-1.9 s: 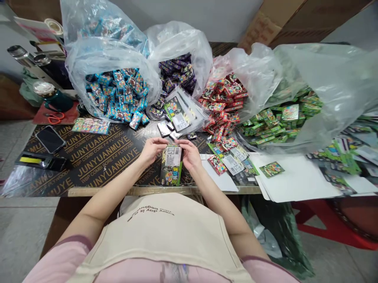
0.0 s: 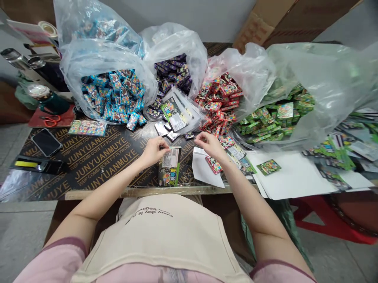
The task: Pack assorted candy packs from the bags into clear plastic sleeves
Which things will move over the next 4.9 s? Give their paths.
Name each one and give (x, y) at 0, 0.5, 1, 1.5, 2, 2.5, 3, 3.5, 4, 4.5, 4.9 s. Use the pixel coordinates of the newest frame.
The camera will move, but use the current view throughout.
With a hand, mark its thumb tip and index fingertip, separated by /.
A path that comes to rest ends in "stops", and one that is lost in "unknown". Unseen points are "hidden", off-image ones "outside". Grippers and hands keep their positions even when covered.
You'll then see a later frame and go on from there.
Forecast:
filled clear sleeve with green printed card: (169, 167) (168, 166) (164, 164) (148, 163) (162, 164) (155, 168) (151, 168) (151, 169) (150, 169) (85, 128) (86, 128)
left hand: (169, 149)/(168, 150) (168, 149)/(168, 150) (159, 147)/(160, 145) (154, 175)/(162, 165) (162, 152)/(160, 144) (157, 151)/(157, 148) (156, 153)/(158, 153) (155, 153)/(153, 153) (159, 156)/(154, 151) (95, 137)/(102, 129) (89, 138)/(94, 121)
right hand: (195, 142)/(196, 144) (169, 146)/(172, 146) (187, 137)/(187, 135) (200, 151)/(202, 151) (202, 153)/(200, 156) (168, 145)/(170, 133) (166, 150)/(162, 147) (154, 150)/(158, 151) (154, 148)/(160, 143) (168, 140)/(168, 139) (172, 141)/(173, 141)

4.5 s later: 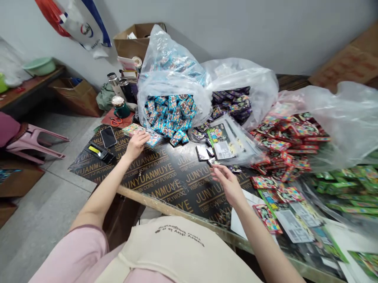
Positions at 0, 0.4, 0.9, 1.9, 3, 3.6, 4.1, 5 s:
clear sleeve with green printed card: (220, 141) (220, 141) (224, 140) (195, 191) (199, 184) (203, 190) (204, 197) (205, 199)
left hand: (146, 143)/(152, 139) (137, 142)/(145, 129) (142, 142)/(145, 129) (201, 185)/(209, 181) (199, 173)/(188, 181) (203, 186)/(202, 179) (204, 178)/(205, 177) (207, 186)/(209, 187)
right hand: (215, 168)/(213, 166) (217, 171)/(217, 170) (231, 148)/(242, 140) (211, 174)/(219, 167) (204, 180)/(202, 173) (214, 186)/(209, 176) (219, 181)/(216, 177) (220, 192)/(217, 184)

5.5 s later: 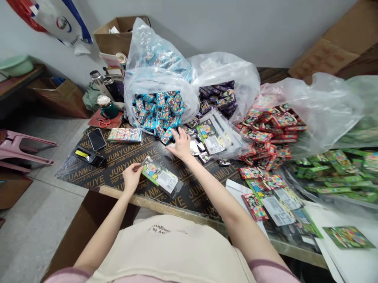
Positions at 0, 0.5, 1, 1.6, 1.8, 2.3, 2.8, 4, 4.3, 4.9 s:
clear sleeve with green printed card: (161, 176) (153, 177) (153, 177) (153, 177) (153, 177) (153, 177) (153, 177) (163, 178) (166, 177) (159, 173)
blue candy pack: (168, 136) (170, 159) (188, 173) (191, 203) (192, 204) (192, 200) (191, 180) (186, 185) hidden hidden
purple candy pack: hidden hidden (224, 163) (224, 163) (224, 163) (224, 163) (224, 163) (224, 163) (224, 163) (203, 185)
left hand: (144, 165)/(142, 163) (169, 159)/(173, 158) (184, 178)/(187, 164) (191, 192)/(189, 191) (192, 192)/(190, 192) (187, 212)/(194, 191) (194, 190)/(188, 167) (168, 189)/(175, 163) (171, 188)/(176, 162) (166, 181)/(170, 160)
right hand: (166, 146)/(172, 129) (170, 170)/(176, 146) (194, 168)/(193, 164) (192, 191)/(191, 192) (193, 190)/(192, 193) (194, 198)/(192, 189) (198, 180)/(194, 177) (186, 196)/(186, 171) (192, 185)/(199, 166) (218, 189)/(207, 178)

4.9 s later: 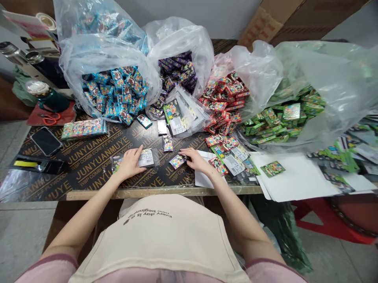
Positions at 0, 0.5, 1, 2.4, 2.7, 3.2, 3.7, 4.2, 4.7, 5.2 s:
clear sleeve with green printed card: (133, 161) (143, 164) (146, 164) (147, 164) (146, 164) (149, 160) (157, 162) (152, 164) (149, 165) (147, 162)
purple candy pack: (177, 162) (176, 161) (170, 163) hidden hidden hidden hidden hidden hidden hidden
red candy pack: (214, 141) (214, 141) (214, 141) (177, 159) (181, 159) (174, 162) (175, 161) hidden hidden hidden
green candy pack: (273, 169) (273, 169) (273, 169) (273, 169) (273, 169) (273, 169) (273, 169) (275, 170) (189, 171) (174, 160)
left hand: (144, 168)/(143, 146) (152, 173)/(153, 148) (156, 174)/(157, 147) (163, 173)/(168, 162) (163, 172)/(168, 164) (164, 168)/(167, 142) (169, 171)/(167, 139) (169, 169)/(170, 161) (189, 167)/(185, 163) (164, 163)/(162, 152)
right hand: (190, 162)/(180, 154) (175, 168)/(176, 149) (168, 175)/(171, 152) (179, 164)/(170, 146) (181, 166)/(177, 146) (173, 172)/(184, 148) (173, 173)/(179, 148) (255, 163)/(276, 154) (204, 160)/(196, 167) (173, 169)/(174, 150)

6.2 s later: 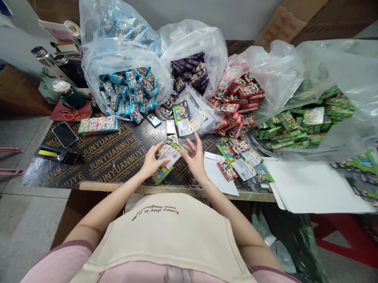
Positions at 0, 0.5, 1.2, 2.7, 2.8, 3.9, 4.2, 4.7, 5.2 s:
clear sleeve with green printed card: (167, 161) (170, 163) (170, 166) (172, 166) (172, 166) (158, 162) (153, 162) (176, 160) (174, 169)
left hand: (170, 160)/(165, 144) (161, 143)/(162, 148) (170, 146)/(168, 144) (172, 150)/(172, 151) (170, 150)/(172, 151) (152, 150)/(153, 145) (157, 175)/(166, 165) (172, 152)/(173, 140) (174, 152)/(176, 150)
right hand: (179, 152)/(189, 135) (180, 139)/(184, 135) (180, 145)/(179, 145) (211, 158)/(211, 160) (210, 153)/(211, 155) (213, 150)/(212, 150) (212, 159)/(212, 160) (214, 156)/(214, 155) (181, 148)/(187, 147)

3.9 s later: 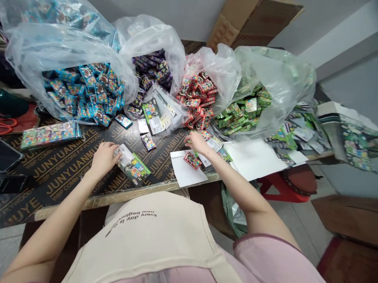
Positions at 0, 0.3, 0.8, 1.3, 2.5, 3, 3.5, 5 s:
clear sleeve with green printed card: (132, 165) (128, 166) (149, 161) (143, 171) (141, 170) (32, 132) (45, 130) (32, 133)
spare clear sleeve with green card: (201, 152) (201, 152) (201, 152) (201, 152) (201, 152) (199, 148) (197, 145) (146, 121)
left hand: (125, 153)/(126, 147) (135, 178)/(143, 166) (145, 152)/(145, 140) (147, 152)/(149, 149) (152, 163)/(149, 155) (62, 136)/(62, 122) (71, 137)/(61, 119) (130, 141)/(137, 130)
right hand: (185, 143)/(184, 143) (185, 151)/(185, 152) (186, 148)/(186, 148) (154, 147)/(159, 144) (146, 148)/(150, 141) (173, 141)/(173, 140) (192, 146)/(192, 143) (161, 129)/(163, 131)

